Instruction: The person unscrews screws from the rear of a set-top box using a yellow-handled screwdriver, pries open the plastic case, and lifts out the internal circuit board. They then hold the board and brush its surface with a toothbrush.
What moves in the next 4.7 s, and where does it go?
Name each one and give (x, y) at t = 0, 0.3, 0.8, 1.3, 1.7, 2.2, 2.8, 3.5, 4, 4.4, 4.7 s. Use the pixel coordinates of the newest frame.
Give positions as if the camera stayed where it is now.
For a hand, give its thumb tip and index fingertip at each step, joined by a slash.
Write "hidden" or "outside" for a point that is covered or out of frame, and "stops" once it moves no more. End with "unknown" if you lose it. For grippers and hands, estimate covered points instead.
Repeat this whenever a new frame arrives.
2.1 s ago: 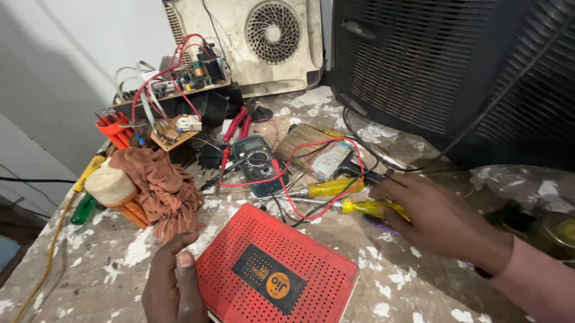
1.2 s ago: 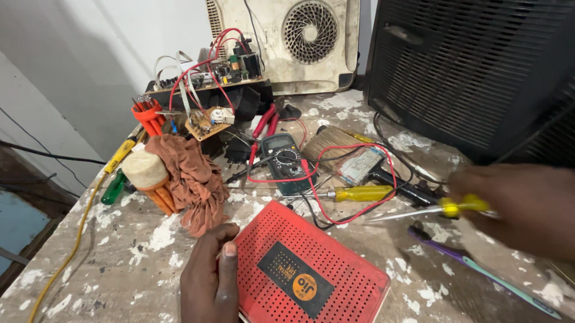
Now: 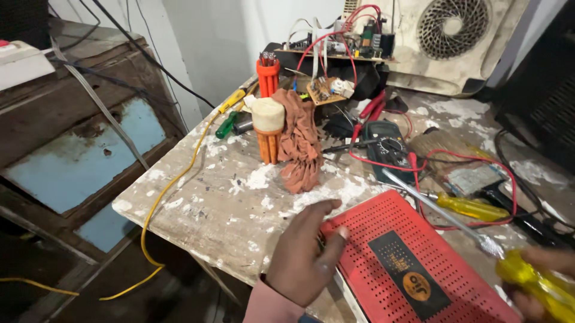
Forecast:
large yellow-handled screwdriver: (514, 267) (462, 257) (535, 256) (479, 279) (485, 269) (522, 231) (538, 231) outside (567, 236) stops
red perforated set-top box cover: (413, 269) (398, 265) (387, 279) (391, 280) (395, 280) (433, 271) (444, 275) (402, 240) (315, 185) (326, 198) (336, 209)
cream set-top box base with circuit boards: hidden hidden hidden hidden hidden (462, 295) (482, 295) outside stops
left hand: (341, 229)/(334, 204) (349, 245)/(339, 213) (341, 254)/(328, 210) (346, 249)/(330, 210) (347, 239)/(333, 209) (381, 235)/(359, 207) (391, 239)/(369, 221) (337, 217)/(338, 207) (275, 198)/(285, 186) (282, 193)/(285, 185) (292, 204)/(291, 195)
right hand: (500, 263)/(516, 256) (527, 289)/(483, 265) outside/(524, 270) outside/(459, 283) outside/(467, 276) (499, 279)/(510, 234) (525, 274)/(530, 239) outside outside/(561, 230) outside/(557, 229) outside/(559, 234)

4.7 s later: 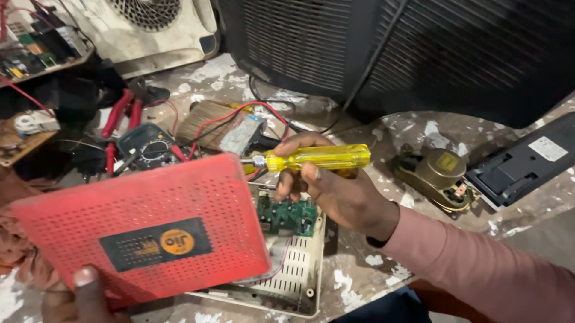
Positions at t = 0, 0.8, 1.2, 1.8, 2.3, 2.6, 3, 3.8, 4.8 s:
large yellow-handled screwdriver: (279, 161) (288, 150) (289, 153) (301, 145) (303, 142) (308, 139) (308, 139) (307, 140) (297, 144)
red perforated set-top box cover: (153, 233) (199, 233) (209, 234) (231, 227) (243, 225) (240, 225) (240, 225) (240, 225) (236, 229)
left hand: (88, 272)/(89, 259) (127, 262)/(122, 249) (133, 256)/(121, 249) (161, 247)/(146, 238) (177, 244)/(146, 228) (206, 256)/(182, 230) (233, 258)/(220, 229) (223, 249)/(199, 220) (191, 246)/(156, 225)
right hand: (310, 167)/(283, 153) (318, 150)/(294, 145) (317, 152)/(291, 141) (332, 144)/(306, 135) (337, 138)/(308, 132) (342, 136)/(314, 129) (344, 135)/(315, 129) (342, 134)/(312, 129) (332, 145)/(302, 135)

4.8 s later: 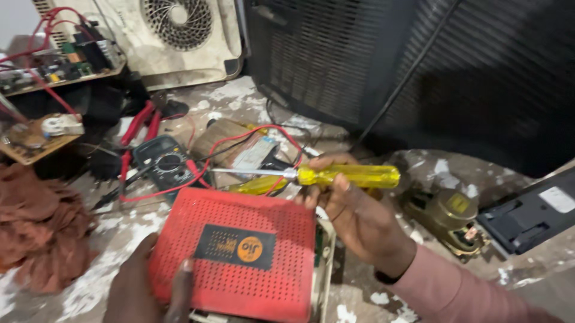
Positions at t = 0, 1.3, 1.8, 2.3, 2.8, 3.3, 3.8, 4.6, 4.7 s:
large yellow-handled screwdriver: (309, 175) (314, 171) (315, 170) (315, 171) (315, 171) (326, 173) (354, 206) (372, 180) (373, 180)
red perforated set-top box cover: (235, 253) (242, 250) (237, 252) (238, 249) (235, 254) (242, 254) (240, 255) (246, 263) (239, 262)
left hand: (188, 267)/(155, 241) (191, 264)/(155, 237) (189, 265)/(150, 239) (188, 261)/(150, 236) (167, 257)/(160, 237) (162, 255)/(165, 236) (163, 254)/(169, 241) (172, 257)/(173, 236) (156, 255)/(166, 239)
right hand: (344, 179)/(314, 166) (349, 175)/(321, 164) (350, 175)/(322, 163) (349, 174)/(321, 164) (350, 173)/(321, 163) (365, 156)/(329, 162) (380, 155)/(349, 194) (398, 128)/(371, 168) (400, 129)/(370, 169)

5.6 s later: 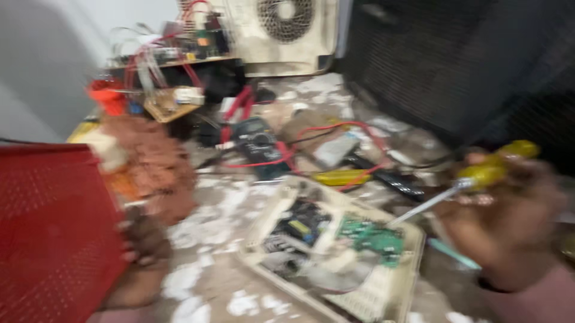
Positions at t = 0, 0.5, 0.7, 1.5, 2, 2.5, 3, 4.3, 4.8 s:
large yellow-handled screwdriver: (478, 176) (474, 175) (472, 166) (470, 161) (446, 163) (429, 185) (432, 186) (397, 209) (397, 209)
red perforated set-top box cover: (49, 229) (169, 197) (175, 184) (196, 178) (197, 192) stops
purple and teal toothbrush: (445, 249) (445, 249) (445, 249) (445, 249) (445, 249) (445, 249) (445, 249) (445, 249) (532, 239)
left hand: (117, 222)/(127, 219) (119, 210)/(140, 204) (103, 210)/(122, 202) (171, 225)/(149, 217) (258, 239)/(240, 206) (300, 221)/(291, 195) (304, 225)/(291, 204) (305, 237)/(288, 203) (310, 234)/(292, 210)
right hand: (506, 165)/(485, 175) (511, 160)/(485, 178) (515, 149)/(481, 162) (514, 146)/(479, 160) (461, 191)/(456, 163) (451, 227)/(427, 187) (438, 234)/(428, 191) (487, 282)/(478, 242) (534, 253)/(540, 236)

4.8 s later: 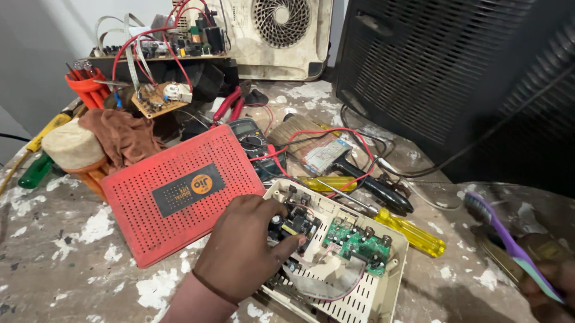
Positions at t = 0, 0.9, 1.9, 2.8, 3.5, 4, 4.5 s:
large yellow-handled screwdriver: (385, 217) (385, 217) (385, 217) (403, 215) (424, 233) (400, 156) (342, 157)
purple and teal toothbrush: (514, 249) (363, 175) (383, 193) (372, 192) stops
right hand: (507, 264)/(512, 247) (383, 188)/(381, 185) (392, 203)/(405, 188) (407, 236)/(400, 195) (463, 270)/(432, 236) (432, 125)/(384, 142) (363, 131)/(328, 140)

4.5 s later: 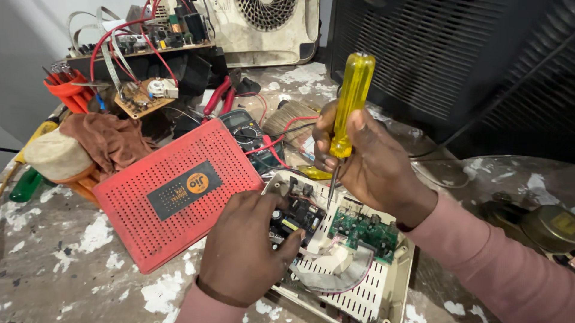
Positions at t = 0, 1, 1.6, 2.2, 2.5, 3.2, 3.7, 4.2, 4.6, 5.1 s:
large yellow-handled screwdriver: (342, 142) (337, 157) (320, 163) (336, 160) (337, 157) (338, 154) (338, 156) (335, 159) (341, 154) (336, 154)
left hand: (298, 235)/(280, 206) (298, 229)/(276, 188) (333, 198)/(336, 198) (329, 203)/(336, 193) (326, 199)/(336, 187) (329, 199)/(332, 186) (332, 200)/(331, 191) (331, 200)/(334, 191) (326, 198)/(334, 189) (330, 200)/(329, 192)
right hand: (363, 112)/(326, 124) (356, 139)/(320, 150) (331, 168)/(322, 132) (353, 152)/(322, 125) (355, 150)/(324, 121) (340, 143)/(324, 109) (334, 145)/(339, 105) (346, 146)/(319, 114) (340, 149)/(338, 98) (341, 150)/(335, 104)

